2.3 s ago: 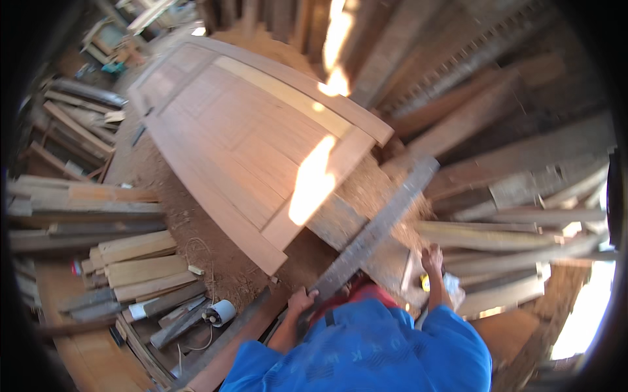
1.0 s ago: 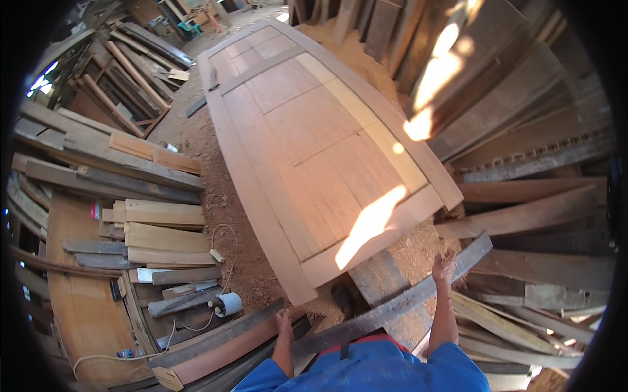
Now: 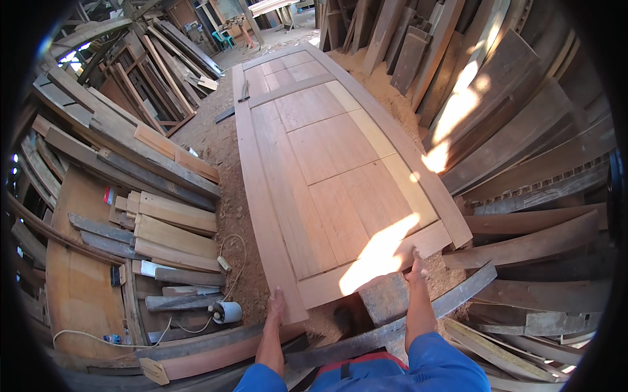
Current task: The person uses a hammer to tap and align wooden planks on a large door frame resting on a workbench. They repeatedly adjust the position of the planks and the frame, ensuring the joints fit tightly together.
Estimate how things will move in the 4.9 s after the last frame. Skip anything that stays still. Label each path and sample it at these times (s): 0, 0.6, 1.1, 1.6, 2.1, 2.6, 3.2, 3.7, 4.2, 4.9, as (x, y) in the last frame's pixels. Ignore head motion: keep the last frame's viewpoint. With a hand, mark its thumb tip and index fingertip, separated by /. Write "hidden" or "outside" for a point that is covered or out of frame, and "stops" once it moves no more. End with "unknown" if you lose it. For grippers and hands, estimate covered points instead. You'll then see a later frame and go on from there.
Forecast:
large wooden panel door: (329, 167) (347, 211) (355, 228) (356, 237) (355, 228) (343, 224) (343, 235) (352, 241) (359, 241) (364, 242)
small thin wood strip: (424, 366) (424, 366) (424, 366) (424, 366) (440, 354) (446, 354) (439, 347) (273, 345) hidden hidden
left hand: (278, 287)/(279, 291) (281, 331)/(285, 330) (293, 358)/(299, 355) (295, 355)/(297, 357) (298, 352)/(306, 350) (289, 358)/(299, 358) (291, 364)/(302, 363) (286, 364)/(293, 362) (299, 363)/(306, 360) (300, 371)/(303, 368)
right hand: (418, 249)/(412, 249) (425, 300)/(418, 298) (440, 326)/(433, 323) (436, 325)/(431, 326) (419, 360)/(426, 361) (437, 358)/(437, 358) (435, 357)/(433, 358) (350, 369)/(356, 355) (430, 385)/(441, 375) (453, 326)/(447, 324)

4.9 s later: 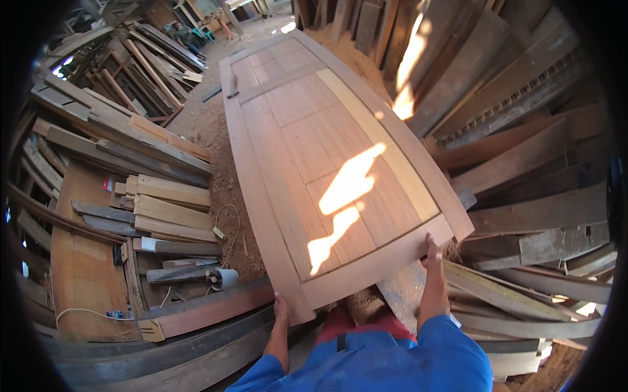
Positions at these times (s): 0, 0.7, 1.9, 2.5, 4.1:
left hand: (276, 293)/(281, 295) (294, 320)/(301, 321) (285, 307)/(281, 312) (278, 310)/(277, 315) (265, 229)/(263, 239)
right hand: (428, 234)/(422, 235) (449, 252)/(443, 255) (394, 282)/(407, 275) (389, 277)/(397, 274) (416, 302)/(429, 309)

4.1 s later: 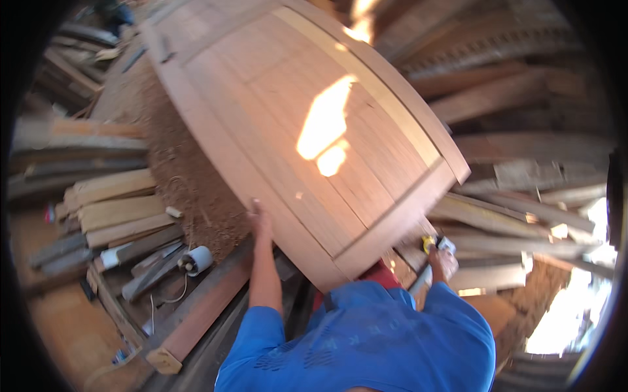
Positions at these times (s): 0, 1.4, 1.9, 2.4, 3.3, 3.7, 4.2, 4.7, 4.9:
yellow tape measure: (429, 243) (376, 259) (323, 309) (325, 313) (272, 322) (276, 315) (275, 300) (311, 275) (310, 275)
gray block-headed mallet: (437, 258) (437, 258) (445, 262) (449, 262) (392, 198) stops
left hand: (265, 193)/(260, 203) (381, 253)/(381, 245) (329, 302)/(322, 300) (333, 305)/(331, 300) (278, 328)/(268, 316) (283, 317)/(274, 309) (287, 302)/(277, 295) (326, 278)/(305, 259) (322, 279)/(308, 255)
right hand: (438, 248)/(448, 253) (409, 249)/(412, 229) (437, 281)/(444, 279) (449, 273)/(454, 272) (387, 214)/(397, 203) (386, 206)/(399, 198) (421, 238)/(419, 244) (416, 243)/(405, 243) (419, 237)/(406, 237)

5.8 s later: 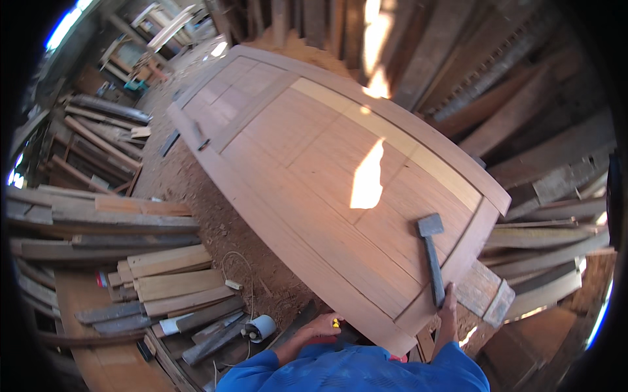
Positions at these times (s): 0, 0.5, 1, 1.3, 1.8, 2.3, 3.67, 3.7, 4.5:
yellow tape measure: (336, 323) (317, 264) (320, 263) (321, 263) (321, 259) (319, 263) (211, 234) (212, 232) (273, 198)
gray block-headed mallet: (432, 251) (432, 251) (432, 251) (423, 251) (407, 243) (409, 245) (294, 209) stops
left hand: (338, 333)/(340, 317) (311, 263)/(307, 240) (320, 258)/(319, 244) (322, 260)/(321, 247) (323, 257)/(321, 244) (315, 256)/(313, 243) (178, 223)/(183, 229) (179, 221)/(185, 226) (166, 261)/(170, 260)
right hand: (448, 282)/(437, 286) (423, 282)/(437, 282) (433, 278)/(444, 278) (419, 276)/(435, 264) (394, 259)/(408, 259) (387, 251)/(407, 253) (213, 218)/(220, 202) (202, 219)/(210, 205) (231, 201)/(244, 194)

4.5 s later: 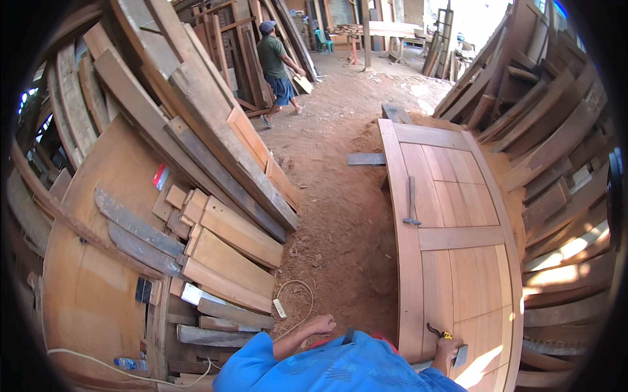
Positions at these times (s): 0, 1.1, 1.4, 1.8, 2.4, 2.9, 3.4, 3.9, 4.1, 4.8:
large wooden panel door: (459, 250) (459, 250) (459, 250) (455, 215) (452, 209) (450, 211) (451, 213) (449, 217) stops
left hand: (339, 324)/(335, 319) (401, 157)/(398, 150) (413, 122)/(410, 113) (412, 109)/(408, 105) (413, 108)/(408, 106) (412, 109)/(407, 108) (412, 108)/(408, 109) (402, 113)/(397, 114) (401, 114)/(395, 115) (395, 113)/(390, 116)
right hand: (448, 338)/(457, 341) (460, 237)/(461, 243) (452, 276)/(443, 285) (429, 221)/(422, 222) (426, 226)/(418, 232) (428, 228)/(417, 234) (431, 228)/(417, 233) (429, 237)/(413, 243) (426, 246)/(409, 253) (424, 241)/(408, 249)

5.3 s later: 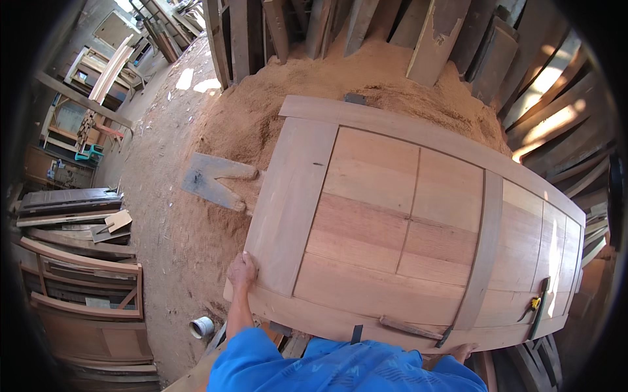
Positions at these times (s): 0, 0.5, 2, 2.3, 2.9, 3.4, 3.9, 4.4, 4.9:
large wooden panel door: (432, 225) (436, 230) (523, 256) (523, 256) (523, 256) (532, 256) (529, 249) (523, 264) (503, 263)
left hand: (245, 252)/(244, 257) (242, 243)/(237, 237) (512, 358)/(523, 342) (527, 355)/(539, 339) (541, 343)/(547, 329) (542, 334)/(533, 344) (536, 333)/(530, 329) (528, 342)/(519, 343) (531, 341)/(527, 337)
right hand: (476, 339)/(463, 344) (470, 335)/(457, 339) (533, 358)/(528, 357) (546, 358)/(543, 359) (558, 340)/(556, 342) (584, 305)/(583, 307) (585, 293)/(580, 298) (581, 302)/(578, 305) (578, 293)/(582, 289)

